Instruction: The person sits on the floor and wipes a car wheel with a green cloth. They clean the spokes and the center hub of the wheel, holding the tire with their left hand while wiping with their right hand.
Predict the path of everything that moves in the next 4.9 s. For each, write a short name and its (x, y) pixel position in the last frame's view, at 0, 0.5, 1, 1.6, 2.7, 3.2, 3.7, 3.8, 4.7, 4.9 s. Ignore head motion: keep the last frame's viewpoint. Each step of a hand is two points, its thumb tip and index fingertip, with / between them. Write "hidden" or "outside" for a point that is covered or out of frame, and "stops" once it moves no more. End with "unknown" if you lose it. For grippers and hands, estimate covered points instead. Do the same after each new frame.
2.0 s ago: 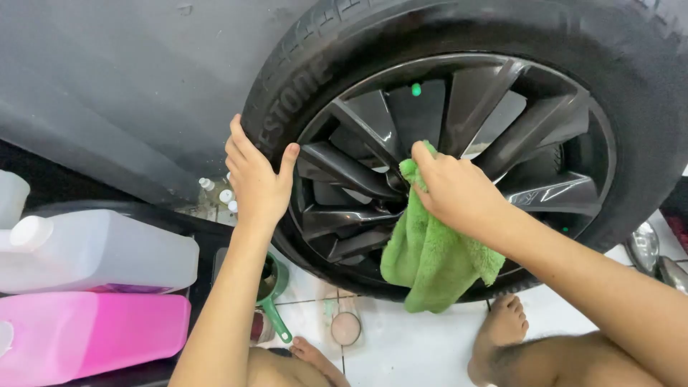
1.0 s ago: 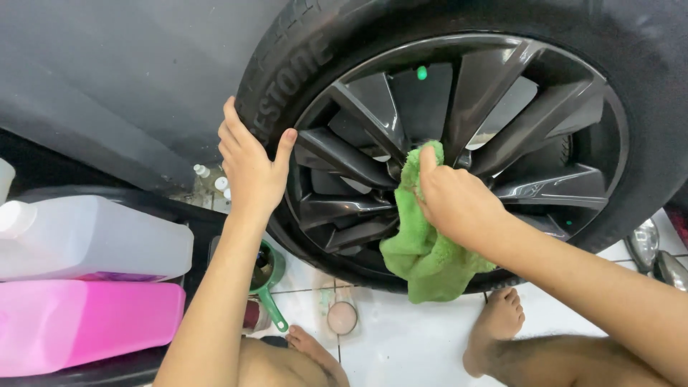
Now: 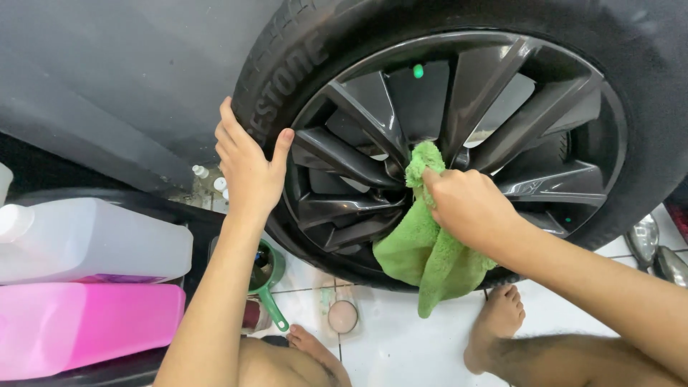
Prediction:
green microfiber cloth: (429, 236) (430, 232) (397, 193) (395, 187) (413, 180) (395, 184) (386, 191) (387, 194) (373, 198) (374, 196)
right hand: (443, 211)/(437, 187) (435, 193)/(426, 168) (391, 121)/(389, 100) (390, 118)/(377, 80) (443, 78)/(444, 63) (366, 121)/(365, 95) (386, 139)/(366, 112) (395, 146)/(366, 113) (360, 136)/(328, 105) (366, 136)/(331, 106)

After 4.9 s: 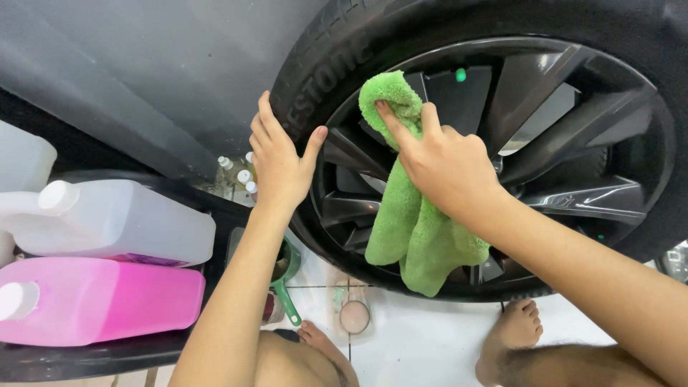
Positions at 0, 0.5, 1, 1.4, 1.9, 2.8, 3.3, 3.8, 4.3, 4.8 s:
green microfiber cloth: (415, 201) (408, 192) (433, 222) (432, 222) (417, 205) (425, 238) (401, 216) (391, 210) (381, 216) (390, 221)
right hand: (412, 140)/(380, 109) (400, 129)/(374, 88) (451, 180)/(424, 154) (434, 170)/(411, 148) (422, 142)/(384, 124) (454, 202)/(445, 210) (397, 152)/(398, 150) (371, 136)/(374, 128) (350, 149)/(347, 141) (365, 162)/(363, 142)

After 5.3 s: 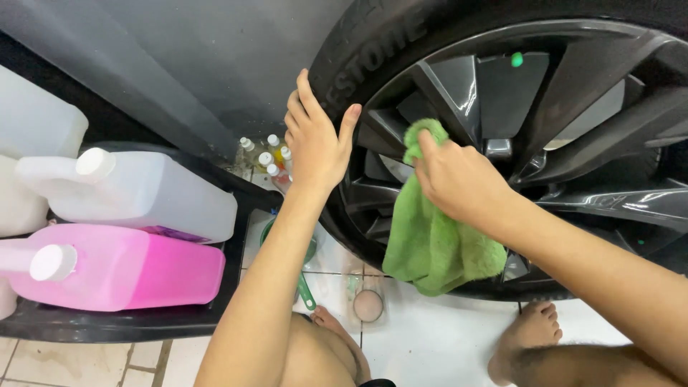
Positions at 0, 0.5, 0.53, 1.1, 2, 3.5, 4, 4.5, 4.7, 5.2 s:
green microfiber cloth: (433, 224) (430, 227) (433, 228) (427, 226) (441, 239) (430, 232) (412, 217) (398, 218) (397, 219) (393, 230)
left hand: (355, 105)/(303, 74) (355, 106)/(303, 73) (355, 105)/(303, 73) (352, 105)/(303, 72) (353, 104)/(303, 72) (329, 100)/(299, 71) stops
right hand: (418, 161)/(430, 152) (436, 180)/(445, 147) (444, 185)/(446, 150) (420, 169)/(433, 166) (441, 186)/(446, 183) (428, 176)/(400, 168) (411, 152)/(388, 123) (383, 149)/(356, 125) (380, 149)/(360, 127) (391, 169)/(377, 172)

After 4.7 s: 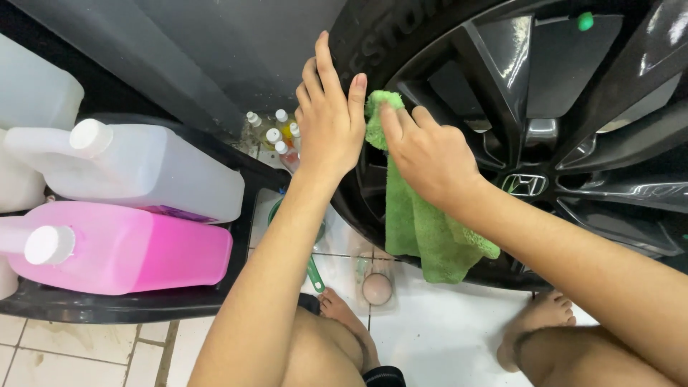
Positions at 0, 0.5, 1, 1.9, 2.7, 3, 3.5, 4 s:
green microfiber cloth: (425, 206) (418, 218) (424, 226) (462, 239) (425, 244) (452, 240) (417, 243) (421, 231)
right hand: (409, 129)/(389, 102) (419, 151)/(403, 154) (421, 175)/(402, 150) (463, 212)/(447, 165) (426, 212)/(387, 184) (489, 220)/(447, 175) (404, 204)/(373, 174) (440, 215)/(415, 174)

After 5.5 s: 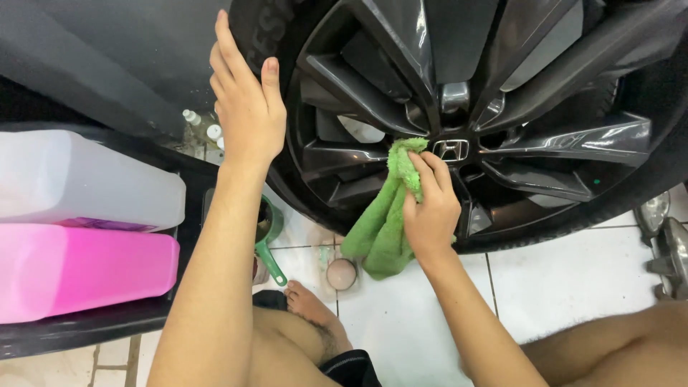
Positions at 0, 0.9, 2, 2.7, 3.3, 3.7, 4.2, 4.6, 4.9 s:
green microfiber cloth: (391, 215) (397, 220) (417, 206) (439, 203) (430, 207) (436, 208) (456, 204) (452, 205) (449, 202)
right hand: (419, 192)/(412, 155) (413, 180)/(413, 147) (434, 174)/(451, 125) (480, 159)/(500, 125) (463, 171)/(475, 144) (480, 168)/(495, 145) (495, 157)/(503, 138) (486, 161)/(481, 141) (484, 163)/(505, 143)

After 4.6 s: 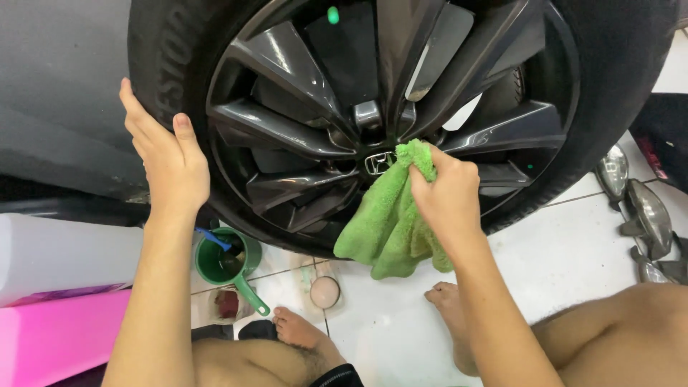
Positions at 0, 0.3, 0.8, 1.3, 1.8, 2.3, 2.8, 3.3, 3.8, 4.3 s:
green microfiber cloth: (394, 215) (390, 213) (387, 213) (389, 211) (389, 213) (388, 212) (394, 213) (393, 215) (386, 227) (387, 234)
right hand: (417, 168)/(411, 149) (416, 170)/(428, 149) (406, 165)/(420, 163) (412, 159)/(420, 146) (413, 156)/(426, 146) (412, 158)/(430, 151) (423, 164)/(433, 141) (413, 163)/(424, 145) (410, 192)/(421, 186) (411, 208)/(411, 179)

